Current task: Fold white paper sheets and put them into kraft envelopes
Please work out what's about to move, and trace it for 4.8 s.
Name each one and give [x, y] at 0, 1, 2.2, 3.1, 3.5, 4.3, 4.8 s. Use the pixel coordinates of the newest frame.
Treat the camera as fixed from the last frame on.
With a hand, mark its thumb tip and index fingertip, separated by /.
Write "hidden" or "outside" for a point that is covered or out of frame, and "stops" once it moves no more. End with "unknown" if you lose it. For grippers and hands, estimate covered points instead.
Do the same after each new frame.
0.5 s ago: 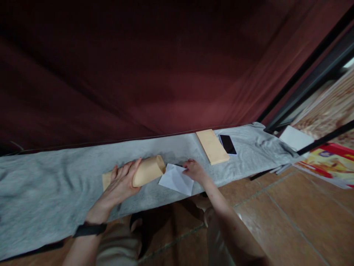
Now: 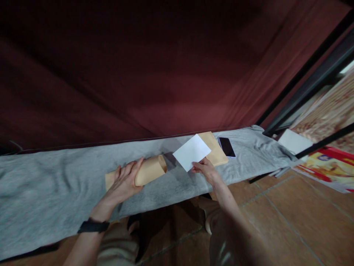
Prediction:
kraft envelope: [138, 174] [145, 174] [150, 174] [151, 173] [153, 172] [161, 162] [155, 158]
folded white paper sheet: [191, 152] [182, 156] [176, 164] [178, 163] hidden hidden hidden
left hand: [140, 183]/[142, 159] [149, 184]/[155, 160] [154, 184]/[159, 160] [155, 182]/[161, 160] [155, 182]/[161, 160] [145, 167]/[129, 158] [163, 170]/[161, 167]
right hand: [192, 164]/[195, 164] [180, 166]/[182, 166] [177, 172]/[176, 174] [177, 174]/[179, 168] [175, 175]/[176, 172] [180, 167]/[180, 167] [175, 171]/[175, 169]

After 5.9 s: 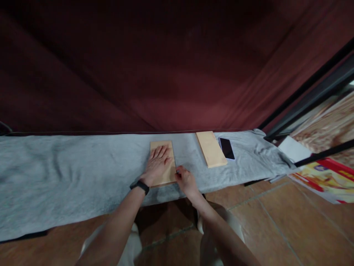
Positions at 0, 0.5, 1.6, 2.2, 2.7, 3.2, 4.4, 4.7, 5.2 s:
kraft envelope: [163, 163] [163, 162] [164, 160] [163, 161] [163, 160] [167, 148] [170, 163] [170, 164] [171, 161]
left hand: [170, 158]/[170, 148] [171, 160]/[172, 151] [159, 178]/[160, 165] [153, 180]/[151, 167] [157, 178]/[153, 171] [169, 167]/[166, 163] [175, 154]/[176, 147] [176, 152]/[179, 145] [178, 178]/[183, 167]
right hand: [177, 176]/[174, 170] [177, 179]/[173, 173] [161, 198]/[161, 182] [174, 192]/[172, 179] [172, 186]/[171, 179] [182, 167]/[179, 171] [166, 191]/[168, 174] [170, 186]/[168, 175] [185, 171]/[182, 163]

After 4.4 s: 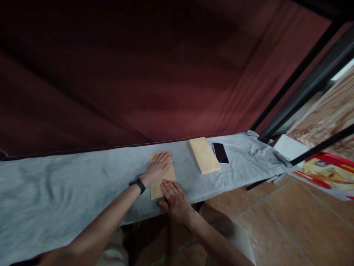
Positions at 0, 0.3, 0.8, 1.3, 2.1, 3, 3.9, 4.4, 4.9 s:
left hand: [169, 165]/[170, 157] [170, 162]/[173, 154] [172, 189]/[177, 177] [168, 198]/[174, 186] [169, 160]/[169, 152] [160, 210]/[161, 192] [155, 200]/[157, 190] [157, 192]/[156, 191] [162, 196]/[158, 191]
right hand: [159, 204]/[161, 186] [162, 199]/[161, 186] [177, 180]/[175, 173] [168, 194]/[168, 180] [161, 204]/[161, 189] [174, 200]/[176, 185] [175, 197]/[176, 185] [177, 195]/[175, 184] [178, 185]/[178, 180]

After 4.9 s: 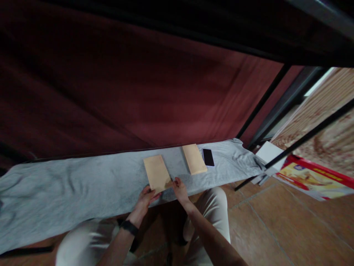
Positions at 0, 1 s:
kraft envelope: [157, 174] [194, 154]
left hand: [159, 191]/[155, 187] [180, 186]/[176, 185]
right hand: [172, 183]/[172, 179] [203, 164]/[203, 165]

